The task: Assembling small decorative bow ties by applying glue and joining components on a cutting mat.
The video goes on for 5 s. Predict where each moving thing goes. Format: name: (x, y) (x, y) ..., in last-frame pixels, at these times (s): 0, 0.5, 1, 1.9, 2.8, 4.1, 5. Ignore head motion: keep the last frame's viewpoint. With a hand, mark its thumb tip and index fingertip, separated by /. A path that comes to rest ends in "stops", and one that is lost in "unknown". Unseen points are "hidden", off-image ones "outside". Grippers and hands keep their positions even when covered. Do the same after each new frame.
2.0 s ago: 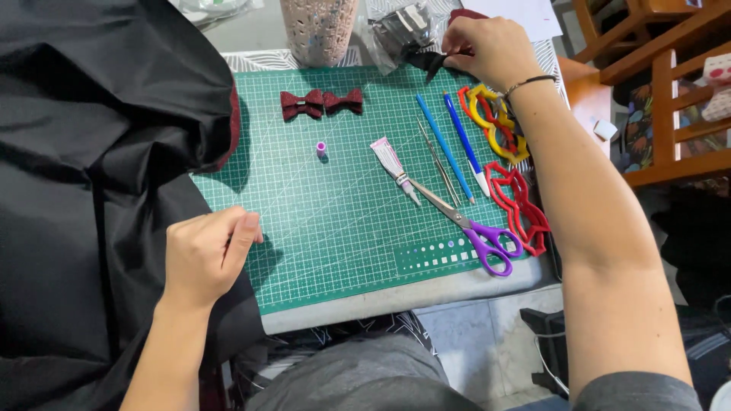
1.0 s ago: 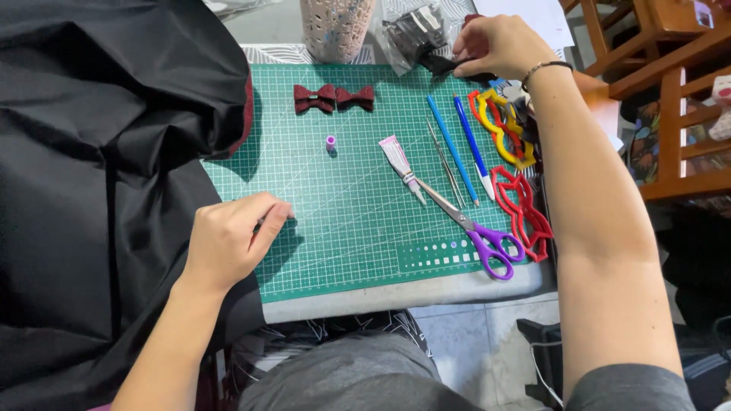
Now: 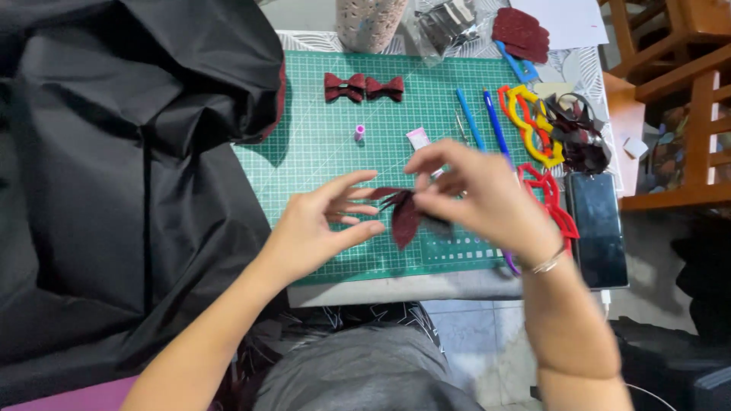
pink and white glue tube: (420, 142) (420, 142) (420, 142) (426, 141) (429, 229) (428, 231) (439, 184)
stack of black bow cutouts: (404, 210) (341, 206) (322, 211) (320, 196) stops
black and maroon bow cutout: hidden (368, 243) (373, 220) (368, 210) (372, 210) stops
left hand: (379, 228)/(376, 176) (344, 194)/(351, 205) (315, 177)/(314, 159) (382, 297)/(378, 243) (371, 296)/(378, 253) (368, 292)/(370, 254) (367, 231)/(384, 231)
right hand: (416, 197)/(413, 167) (356, 220)/(357, 193) (378, 219)/(381, 188) (430, 151)/(433, 145) (429, 223)/(433, 225) (428, 225)/(435, 224) (403, 240)/(399, 225)

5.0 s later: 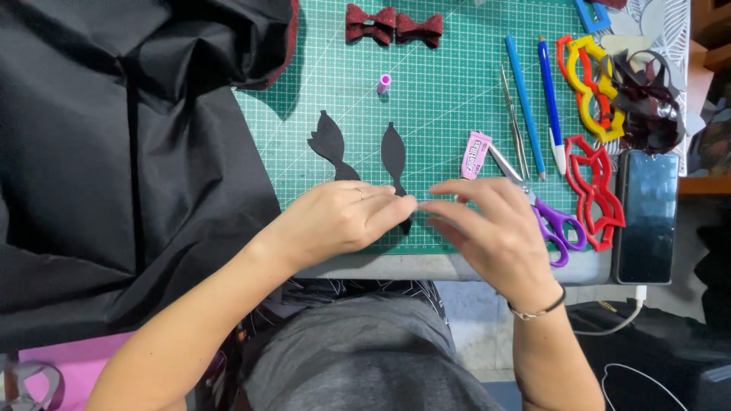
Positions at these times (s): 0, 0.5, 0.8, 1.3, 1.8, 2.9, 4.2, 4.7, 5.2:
black and maroon bow cutout: (396, 180) (387, 198) (389, 196) (387, 194) (388, 192) (390, 190) (388, 187) stops
left hand: (387, 202)/(406, 204) (392, 248)/(403, 208) (391, 267)/(389, 218) (388, 266)/(383, 220) (389, 270)/(382, 220) (403, 284)/(399, 225) (406, 279)/(398, 226) (408, 278)/(400, 223) (408, 276)/(400, 221)
right hand: (427, 216)/(424, 199) (419, 221)/(416, 219) (414, 220)/(419, 220) (406, 214)/(415, 218) (406, 210)/(415, 218) (401, 209)/(414, 217) (408, 203)/(397, 199) stops

